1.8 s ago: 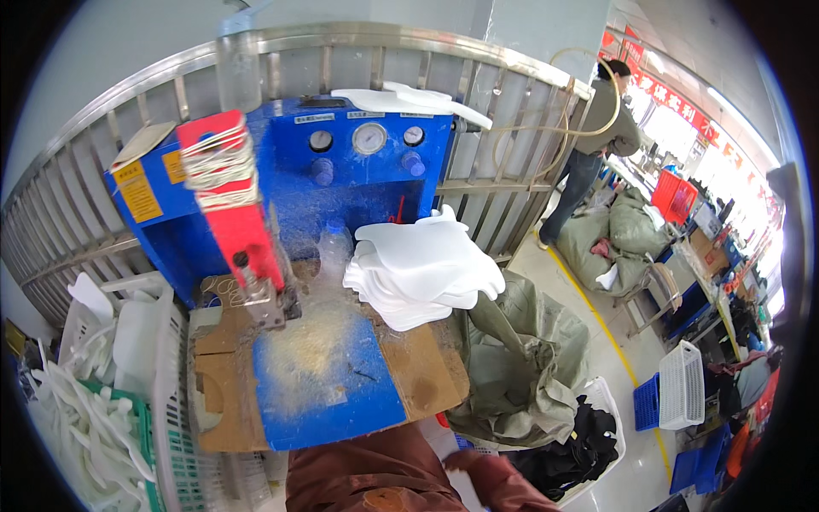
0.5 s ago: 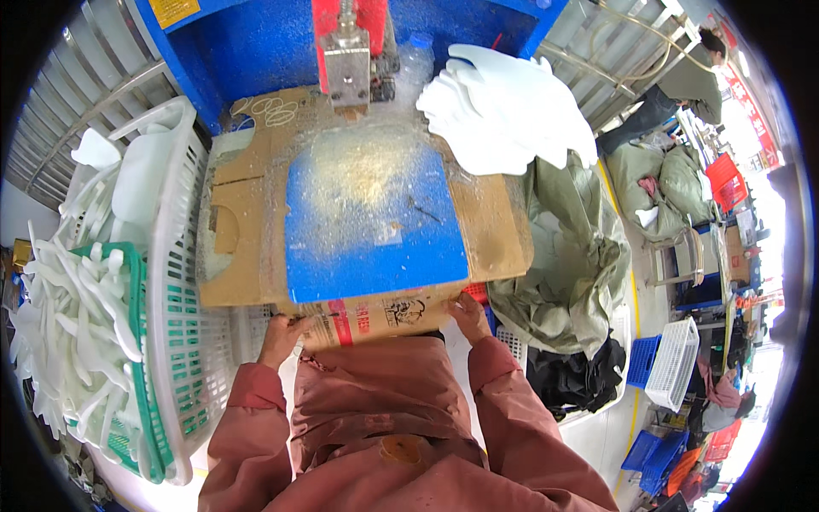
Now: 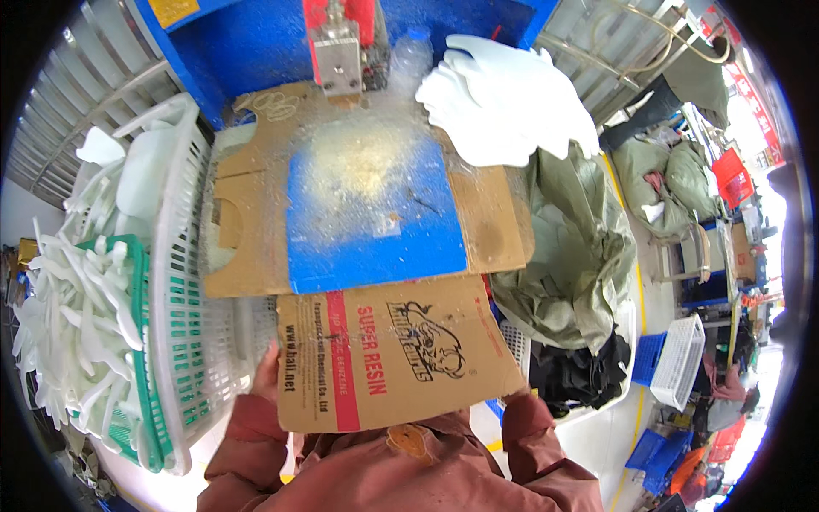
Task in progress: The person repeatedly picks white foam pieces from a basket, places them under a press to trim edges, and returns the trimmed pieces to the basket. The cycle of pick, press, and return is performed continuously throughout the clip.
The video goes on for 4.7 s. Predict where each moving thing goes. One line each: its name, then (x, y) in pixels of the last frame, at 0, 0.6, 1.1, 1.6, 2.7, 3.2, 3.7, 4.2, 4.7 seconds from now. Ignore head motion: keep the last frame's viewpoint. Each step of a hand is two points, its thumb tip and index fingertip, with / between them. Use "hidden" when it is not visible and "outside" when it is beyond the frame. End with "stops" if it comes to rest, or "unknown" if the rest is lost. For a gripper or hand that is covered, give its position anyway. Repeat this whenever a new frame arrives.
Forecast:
printed brown cardboard sheet: (390, 355) (393, 348) (394, 314) (393, 301) (386, 292) (390, 312) (387, 330) (380, 339) (380, 339)
left hand: (275, 342)/(303, 341) (287, 382)/(297, 384) (287, 367)/(295, 368) (295, 369)/(302, 367) (296, 291)/(290, 272) (286, 313)/(302, 306) (274, 323)/(284, 319) (241, 334)/(254, 331) (260, 334)/(268, 312)
right hand: (504, 350)/(487, 352) (434, 325)/(428, 329) (462, 330)/(457, 334) (483, 355)/(477, 356) (470, 275)/(467, 266) (505, 330)/(480, 328) (540, 159)/(546, 123) (509, 104)/(505, 96) (516, 93)/(503, 79)

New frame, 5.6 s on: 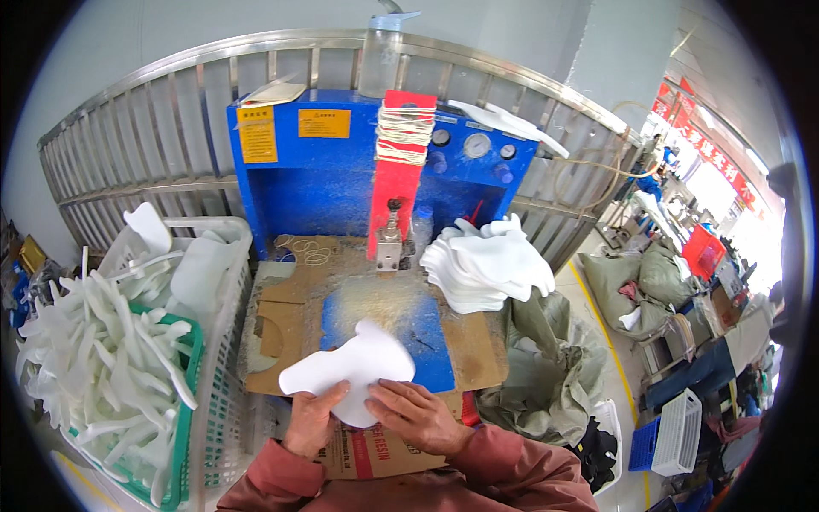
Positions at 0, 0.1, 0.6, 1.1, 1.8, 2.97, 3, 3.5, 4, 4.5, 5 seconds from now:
wide white winged foam piece: (351, 371) (337, 367) (335, 365) (323, 340) (353, 326) (371, 316) (373, 316) (395, 321) (414, 330) (431, 338) (434, 352)
left hand: (344, 385)/(339, 358) (320, 382)/(309, 355) (304, 377)/(302, 347) (289, 351)/(281, 320) (315, 331)/(314, 306) (330, 316)/(330, 293) (332, 316)/(332, 293) (353, 317)/(353, 296) (377, 327)/(376, 306) (396, 333)/(396, 311) (393, 353)/(392, 334)
right hand: (395, 416)/(377, 400) (397, 399)/(385, 384) (388, 335)/(381, 332) (372, 320)/(364, 313) (404, 306)/(398, 294) (422, 298)/(419, 290) (425, 298)/(421, 290) (447, 305)/(441, 292) (467, 316)/(461, 305) (482, 326)/(477, 316) (479, 341)/(470, 335)

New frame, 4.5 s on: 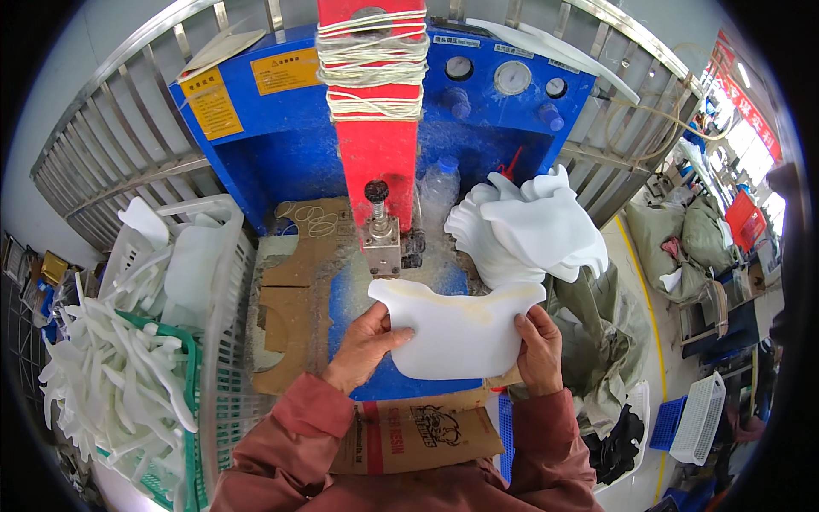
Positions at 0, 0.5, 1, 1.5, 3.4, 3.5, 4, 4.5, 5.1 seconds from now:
wide white winged foam piece: (456, 332) (457, 349) (431, 376) (408, 398) (393, 401) (393, 402) (393, 402) (395, 404) (409, 399)
narrow curved white foam strip: hidden hidden hidden (102, 360) (389, 377) (390, 377) (388, 377) (388, 377) (409, 380)
left hand: (411, 331)/(412, 300) (409, 354)/(409, 326) (217, 422)/(191, 393) (125, 445)/(106, 421) (346, 385)/(343, 372) (346, 384)/(343, 371) (347, 384)/(341, 376) (345, 382)/(340, 377) (371, 380)/(371, 366)
right hand: (519, 318)/(513, 303) (513, 336)/(504, 326) (497, 368)/(491, 354) (451, 371)/(450, 358) (403, 403)/(389, 381) (402, 403)/(389, 381) (400, 403)/(387, 380) (398, 400)/(389, 379) (436, 386)/(431, 365)

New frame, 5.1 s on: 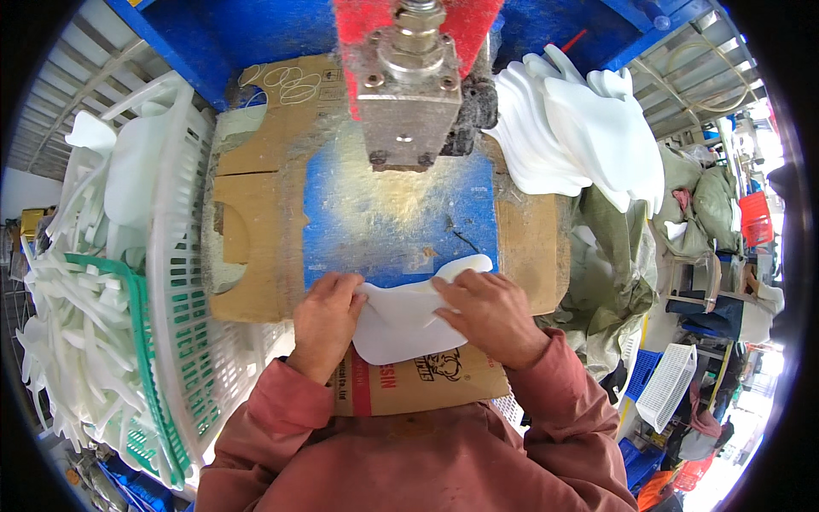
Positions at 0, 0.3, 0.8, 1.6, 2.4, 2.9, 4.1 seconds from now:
wide white winged foam piece: (407, 328) (416, 328) (415, 327) (435, 324) (444, 319) (446, 319) (434, 317)
narrow curved white foam strip: (407, 302) (413, 302) (410, 301) (437, 286) (445, 281) (446, 281) (391, 290)
left hand: (359, 297)/(359, 279) (359, 300)/(361, 283) (360, 302)/(362, 285) (432, 301)/(432, 273) (438, 301)/(431, 283) (436, 300)/(429, 285) (432, 301)/(438, 271)
right hand: (442, 314)/(439, 286) (472, 290)/(471, 275) (462, 278)/(459, 263) (460, 275)/(462, 257) (480, 271)/(483, 263) (482, 267)/(487, 263) (464, 270)/(468, 268)

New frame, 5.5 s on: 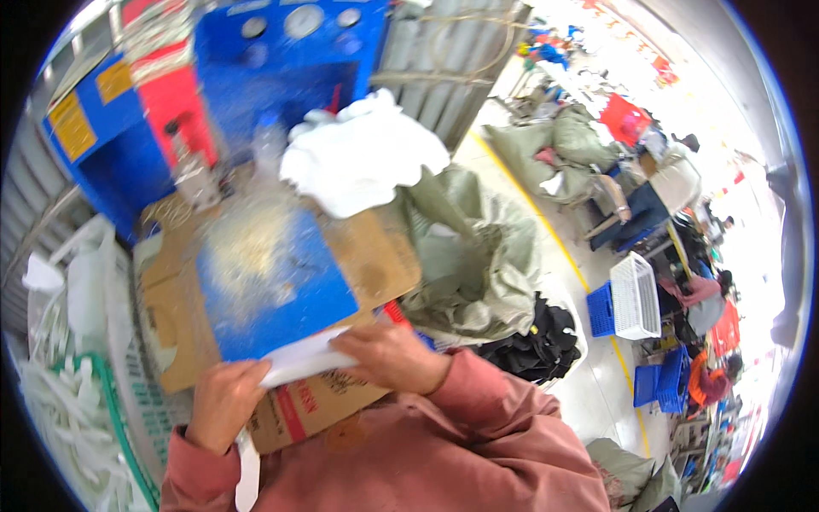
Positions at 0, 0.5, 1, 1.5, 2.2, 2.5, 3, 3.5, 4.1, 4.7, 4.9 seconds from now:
wide white winged foam piece: (305, 358) (298, 368) (329, 362) (271, 301) (111, 282) (65, 272) stops
wide white winged foam piece: (379, 147) (379, 147) (379, 147) (379, 147) (379, 147) (379, 147) (374, 140) (292, 298) (238, 339) (195, 313) (201, 305)
left hand: (262, 387)/(265, 366) (274, 386)/(273, 359) (270, 377)/(271, 343) (186, 390)/(175, 359) (234, 399)/(235, 374) (251, 390)/(252, 367) (276, 380)/(280, 359) (289, 330)/(282, 303) (213, 367)/(199, 334) (158, 331)/(149, 309) (163, 324)/(155, 300)
right hand: (350, 370)/(336, 344) (371, 361)/(360, 343) (375, 361)/(368, 341) (316, 306)/(306, 292) (135, 334)/(122, 323) (323, 221)/(319, 197) (370, 167)/(367, 148) (335, 345)/(309, 326) (264, 280)/(258, 281) (230, 254)/(223, 256) (238, 246)/(228, 243)

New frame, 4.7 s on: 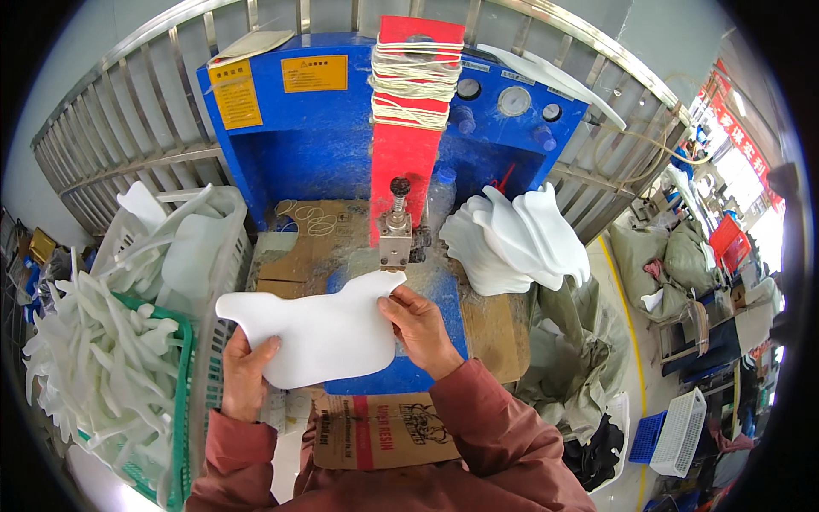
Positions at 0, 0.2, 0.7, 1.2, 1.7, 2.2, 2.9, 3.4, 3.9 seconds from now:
wide white winged foam piece: (320, 335) (330, 330) (359, 314) (388, 302) (382, 303) (405, 311) (437, 322) (457, 331) (434, 346)
left hand: (277, 339)/(272, 312) (285, 334)/(281, 306) (311, 315)/(311, 288) (339, 303)/(340, 281) (332, 302)/(332, 276) (354, 309)/(352, 277) (389, 320)/(385, 286) (412, 328)/(411, 298) (388, 355)/(384, 329)
right hand: (382, 300)/(371, 297) (394, 297)/(382, 288) (423, 286)/(414, 275) (454, 276)/(443, 265) (448, 278)/(439, 268) (473, 289)/(462, 276) (503, 305)/(494, 290) (521, 317)/(513, 303) (491, 335)/(481, 324)

